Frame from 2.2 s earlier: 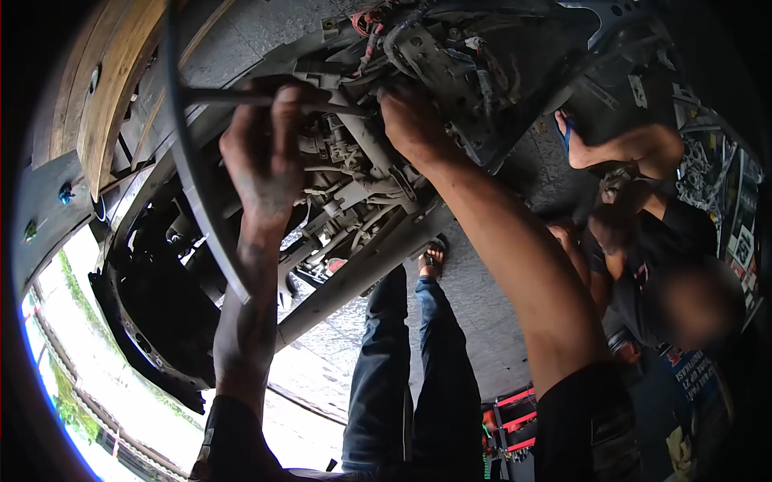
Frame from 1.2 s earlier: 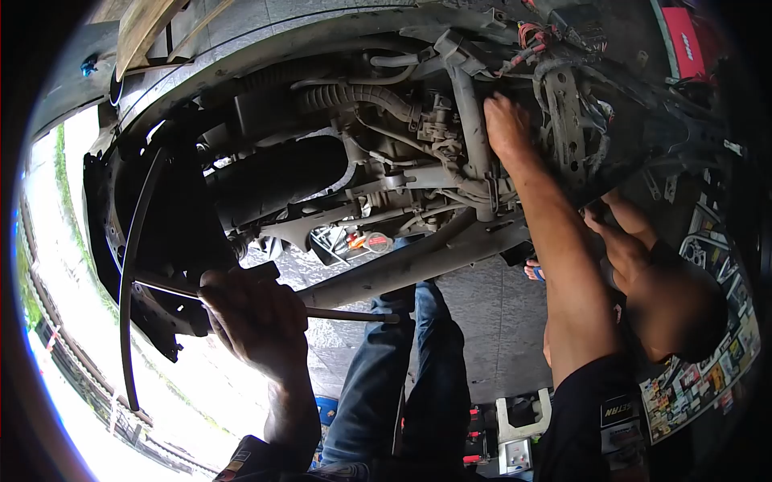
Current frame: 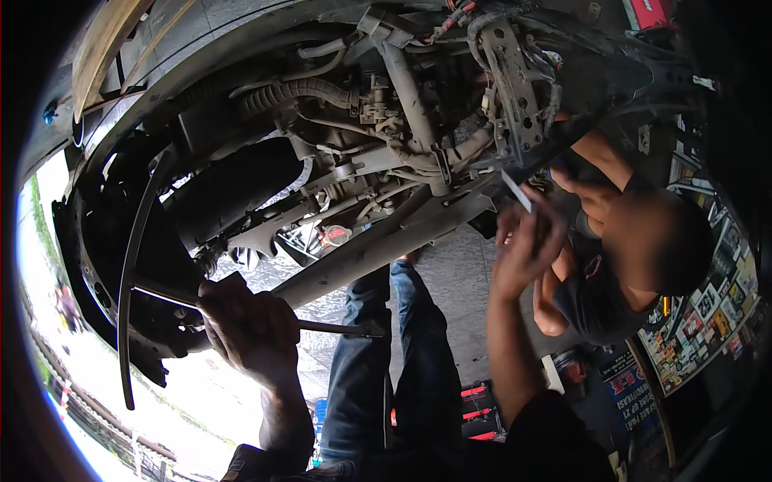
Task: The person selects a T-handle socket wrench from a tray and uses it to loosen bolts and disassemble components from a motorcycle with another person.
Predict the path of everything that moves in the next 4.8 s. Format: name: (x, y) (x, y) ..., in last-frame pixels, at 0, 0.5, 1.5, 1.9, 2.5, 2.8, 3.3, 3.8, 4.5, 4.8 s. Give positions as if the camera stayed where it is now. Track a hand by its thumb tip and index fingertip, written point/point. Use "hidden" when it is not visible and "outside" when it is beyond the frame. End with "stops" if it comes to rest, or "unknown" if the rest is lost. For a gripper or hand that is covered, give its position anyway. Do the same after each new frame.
steel T-handle socket wrench: (227, 312) (299, 302) (622, 31) (524, 46) (484, 62) (462, 82) (485, 53) (455, 73) (448, 128) (454, 139)
left hand: (198, 306)/(233, 298) (271, 302)/(295, 268) (605, 108)/(597, 70) (520, 94)/(518, 81) (478, 103)/(482, 102) (455, 113)/(471, 110) (471, 102)/(477, 95) (460, 66)/(457, 41) (379, 105)/(390, 162) (377, 111)/(400, 158)
right hand: (521, 205)/(529, 195) (468, 210)/(471, 209) (722, 157)/(717, 105) (555, 69)/(552, 56) (530, 80)/(530, 71) (499, 99)/(499, 89) (509, 58)/(514, 67) (492, 105)/(478, 63) (468, 103)/(465, 100) (467, 112)/(468, 97)

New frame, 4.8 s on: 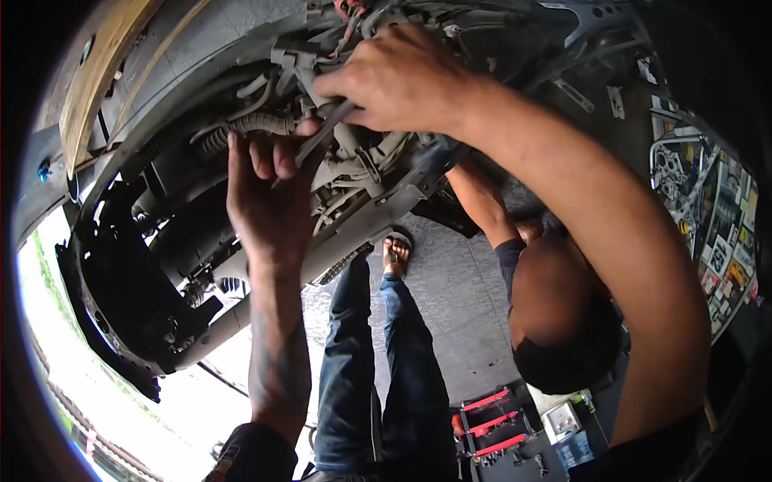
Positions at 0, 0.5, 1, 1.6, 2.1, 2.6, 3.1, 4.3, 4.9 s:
steel T-handle socket wrench: (323, 133) (342, 131) (343, 126) (337, 119) (399, 115) (422, 242) (321, 273) (268, 168) (275, 163)
left hand: (241, 129)/(264, 161) (327, 115)/(327, 152) (332, 128)/(331, 179) (318, 117)/(325, 157) (323, 150)/(325, 136) (332, 152)/(326, 132) (318, 157)/(327, 144) (320, 140)/(328, 132) (318, 139)/(322, 142)
right hand: (340, 106)/(340, 92) (373, 115)/(377, 112) (370, 123)/(381, 126) (368, 116)/(378, 119) (418, 124)/(451, 138) (470, 350)/(426, 341) (314, 349)/(315, 334) (247, 156)/(279, 161) (261, 149)/(293, 160)

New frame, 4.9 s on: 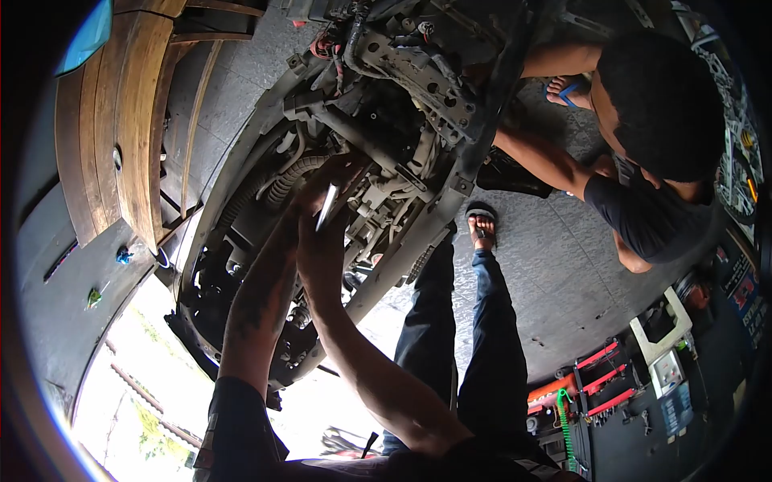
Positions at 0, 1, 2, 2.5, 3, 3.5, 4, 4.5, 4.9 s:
steel T-handle socket wrench: (328, 205) (314, 202) (308, 225) (314, 221) (313, 224) (315, 225) (324, 236) (308, 217) (300, 209)
left hand: (360, 168)/(366, 166) (269, 190)/(289, 179) (298, 247)/(304, 233) (291, 240)/(323, 246) (290, 242)/(321, 247) (296, 243)/(328, 249) (320, 243)/(328, 227) (327, 218)/(321, 200) (335, 200)/(323, 183)
right hand: (307, 209)/(341, 200) (288, 205)/(318, 193) (309, 216)/(301, 199) (319, 205)/(313, 197) (319, 207)/(313, 204) (318, 206)/(312, 204) (318, 223)/(291, 228) (277, 224)/(258, 167) (338, 273)/(333, 266)

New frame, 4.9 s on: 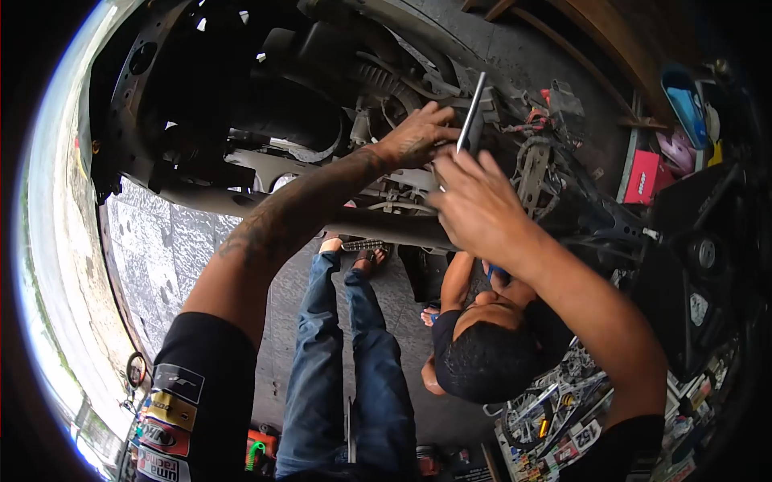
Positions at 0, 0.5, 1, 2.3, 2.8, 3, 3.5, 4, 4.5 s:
steel T-handle socket wrench: (463, 135) (463, 150) (458, 137) (450, 139) (456, 145) (460, 148) (450, 146) (455, 122) (465, 148)
left hand: (451, 157)/(457, 141) (459, 165)/(462, 153) (463, 160)/(464, 152) (445, 175)/(458, 160) (452, 163)/(454, 155) (452, 175)/(464, 157) (452, 168)/(456, 158) (456, 160)/(464, 148) (457, 164)/(462, 152)
right hand: (451, 198)/(448, 189) (468, 192)/(469, 191) (491, 148)/(484, 148) (465, 147)/(461, 138) (489, 198)/(481, 186) (474, 142)/(464, 124) (470, 178)/(452, 165) (451, 126)/(452, 111) (478, 181)/(460, 154)

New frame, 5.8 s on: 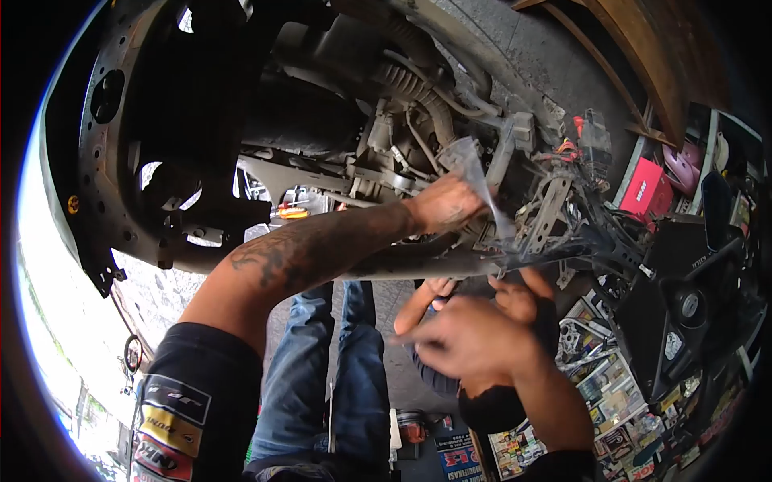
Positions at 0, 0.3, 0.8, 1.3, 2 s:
steel T-handle socket wrench: (487, 198) (498, 205) (482, 192) (484, 203) (478, 184)
left hand: (487, 207)/(489, 195) (478, 204)/(493, 185) (487, 200)/(492, 188) (482, 206)/(485, 193) (497, 190)/(490, 174)
right hand: (439, 331)/(433, 331) (432, 389)/(414, 377) (455, 354)/(450, 331) (496, 282)/(519, 257) (463, 229)/(482, 213)

